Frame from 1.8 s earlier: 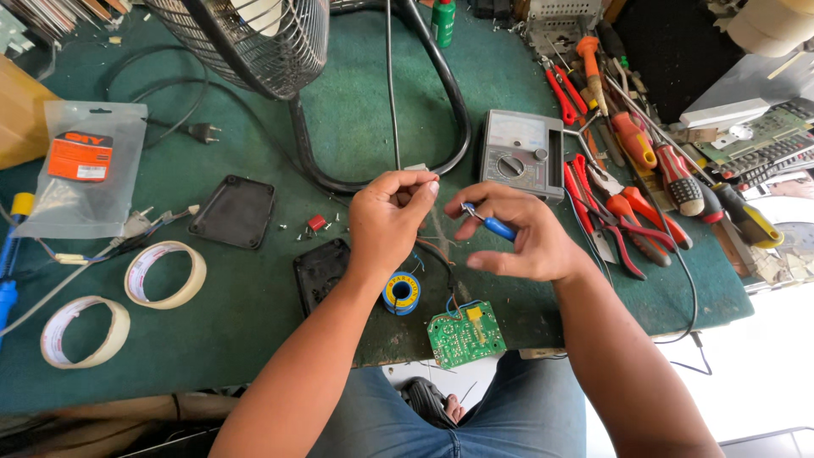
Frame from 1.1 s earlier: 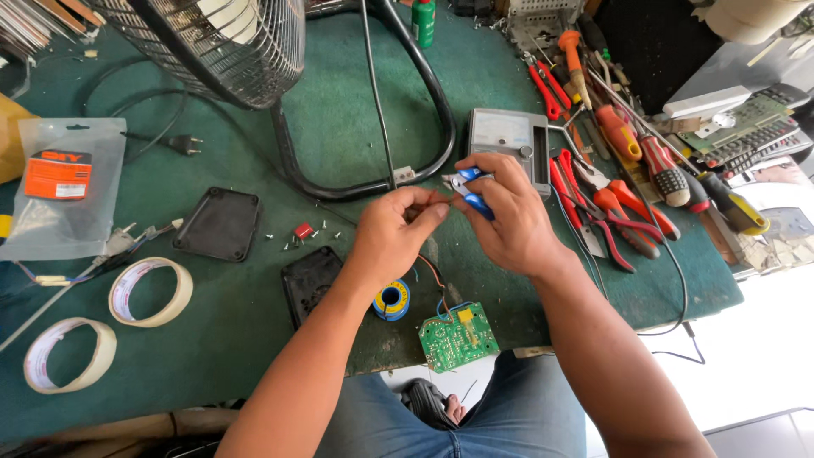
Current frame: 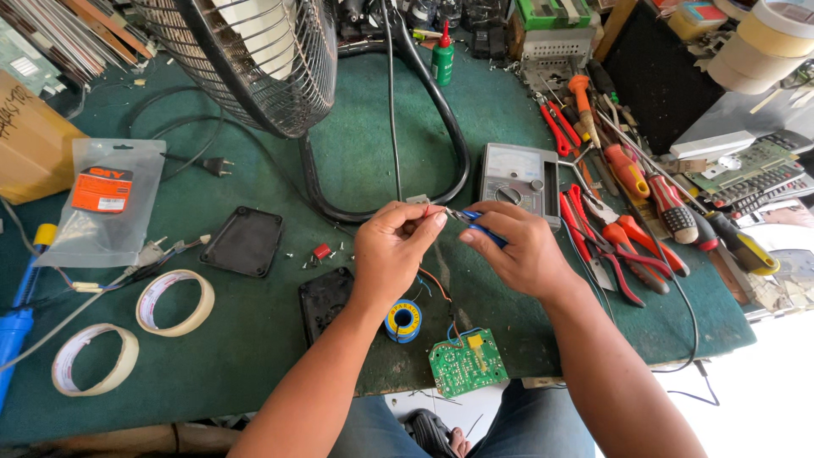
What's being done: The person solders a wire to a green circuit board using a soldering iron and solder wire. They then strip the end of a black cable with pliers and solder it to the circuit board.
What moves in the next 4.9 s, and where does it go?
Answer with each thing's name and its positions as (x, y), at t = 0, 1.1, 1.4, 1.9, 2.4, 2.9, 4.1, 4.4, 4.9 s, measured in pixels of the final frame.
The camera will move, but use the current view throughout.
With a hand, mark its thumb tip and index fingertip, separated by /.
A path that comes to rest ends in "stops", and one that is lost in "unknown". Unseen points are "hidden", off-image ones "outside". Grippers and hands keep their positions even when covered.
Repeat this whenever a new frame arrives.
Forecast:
blue-handled wire cutters: (476, 223) (475, 229) (477, 233) (476, 232) (475, 232) (477, 230) (492, 223) (485, 223) (481, 219)
dark cable with thin wire ends: (394, 150) (393, 148) (393, 149) (394, 148) (394, 148) (394, 148) (398, 151) (404, 165) (394, 169)
left hand: (443, 216)/(437, 207) (441, 218)/(437, 211) (441, 220)/(438, 212) (439, 221)/(436, 212) (439, 221)/(434, 212) (443, 224)/(439, 215) (440, 217)/(441, 215) (461, 235)/(461, 231) (459, 250)/(462, 243)
right hand: (463, 233)/(473, 234) (461, 233)/(480, 245) (465, 232)/(494, 251) (463, 233)/(478, 258) (462, 231)/(485, 254) (465, 229)/(483, 255) (472, 233)/(474, 230) (470, 234)/(472, 232) (470, 239)/(472, 245)

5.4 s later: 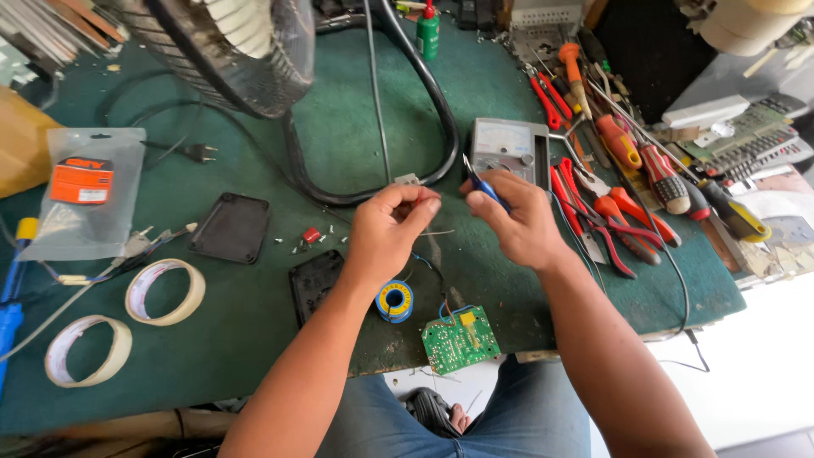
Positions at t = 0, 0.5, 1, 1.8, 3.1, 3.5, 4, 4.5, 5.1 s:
blue-handled wire cutters: (482, 186) (465, 204) (467, 205) (467, 208) (429, 229) (444, 235) stops
blue and yellow solder spool: (394, 300) (394, 300) (394, 300) (394, 300) (394, 300) (393, 305) (507, 234) (476, 240) (460, 229)
dark cable with thin wire ends: (383, 135) (378, 129) (378, 128) (376, 128) (366, 125) (365, 121) (379, 129) (377, 155) (367, 159)
left hand: (435, 202)/(434, 196) (428, 192)/(426, 184) (433, 194)/(430, 189) (432, 196)/(428, 188) (382, 176)/(385, 171) (366, 163)/(368, 157) (445, 216)/(439, 196) (450, 239)/(452, 210) (443, 252)/(436, 252)
right hand: (472, 197)/(473, 211) (456, 210)/(466, 218) (456, 210)/(468, 224) (457, 207)/(474, 231) (423, 239)/(439, 226) (384, 331)/(380, 289) (524, 246)/(504, 239) (497, 242)/(466, 244) (457, 247)/(453, 212)

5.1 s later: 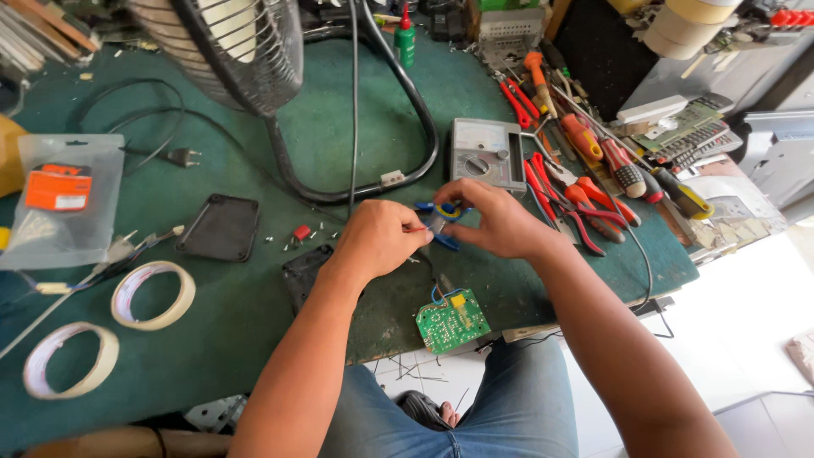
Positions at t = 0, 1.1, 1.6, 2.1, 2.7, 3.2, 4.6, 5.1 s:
orange soldering iron: (535, 70) (536, 71) hidden hidden (508, 200) (500, 258) (490, 260) (488, 260)
dark cable with thin wire ends: (354, 153) (362, 152) (358, 151) (368, 173) (362, 173) (360, 179) stops
left hand: (430, 238)/(423, 239) (420, 225)/(419, 224) (415, 222)/(414, 220) (407, 255)/(407, 248) (408, 239)/(405, 239) (407, 237)/(404, 239) stops
right hand: (443, 232)/(438, 199) (532, 78)/(544, 73) unknown

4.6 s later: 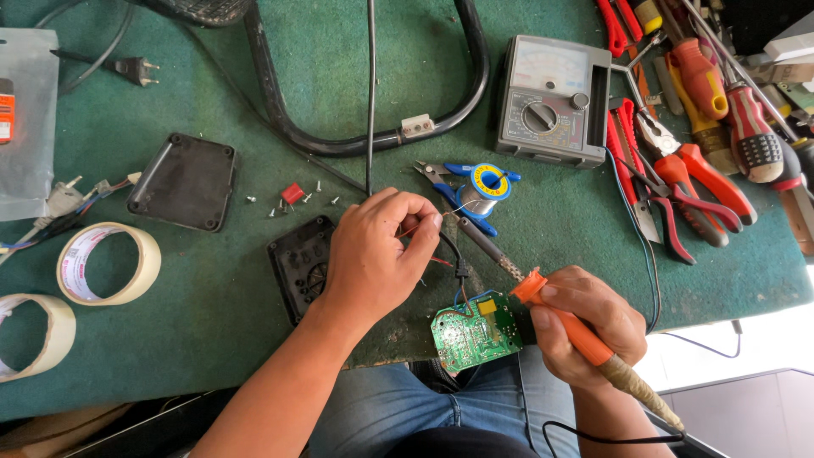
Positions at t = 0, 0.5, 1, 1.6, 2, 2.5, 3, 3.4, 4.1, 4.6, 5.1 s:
orange soldering iron: (553, 309) (551, 309) (552, 309) (554, 310) (554, 310) (560, 307) (558, 307) (561, 307) (585, 306) (605, 312) (689, 350)
right hand: (541, 307)/(548, 295) (538, 305)/(546, 296) (538, 305)/(545, 296) (543, 304)/(551, 297) (543, 303)/(552, 296) (549, 304)/(557, 294) (546, 302)/(555, 293) (553, 301)/(562, 294) (587, 303)/(594, 295) (612, 315)/(615, 302) (680, 341)/(690, 337)

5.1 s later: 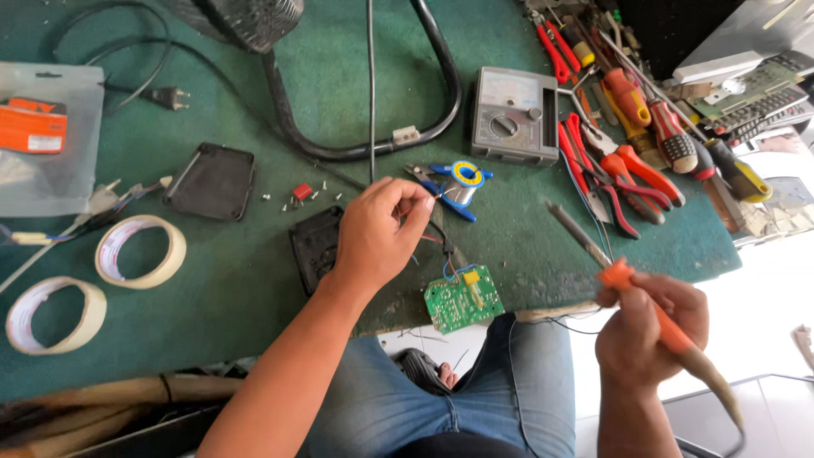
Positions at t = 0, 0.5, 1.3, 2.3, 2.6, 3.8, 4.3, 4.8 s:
orange soldering iron: (633, 294) (493, 230) (511, 203) (538, 262) stops
dark cable with thin wire ends: (373, 127) (380, 122) (392, 124) (386, 131) stops
left hand: (423, 199)/(420, 204) (433, 197)/(428, 199) (458, 224)/(450, 216) (434, 199)/(433, 197) (436, 200)/(434, 202) stops
right hand: (626, 287)/(633, 282) (446, 255)/(472, 228) (472, 214)/(492, 197) (529, 263)/(539, 251) stops

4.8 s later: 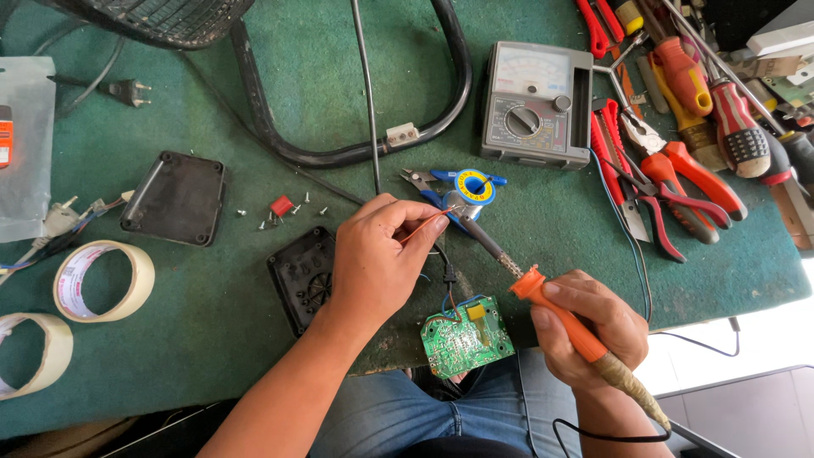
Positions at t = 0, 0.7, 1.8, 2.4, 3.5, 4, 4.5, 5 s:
orange soldering iron: (551, 305) (567, 308) (576, 301) (500, 251) (611, 283) (565, 309) (559, 303) (557, 302)
dark cable with thin wire ends: (374, 135) (374, 137) (373, 125) (367, 115) (373, 114) (382, 121) stops
left hand: (442, 221)/(438, 218) (443, 220)/(439, 218) (422, 212)/(414, 211) (418, 215)/(412, 217) (431, 215)/(409, 207) (439, 216)/(417, 209) stops
right hand: (540, 306)/(552, 294) (561, 310)/(570, 294) (508, 318)/(538, 302) (460, 267)/(476, 248) (600, 289)/(615, 254) (556, 308)/(563, 290) (546, 304)/(554, 291) (544, 300)/(550, 290)

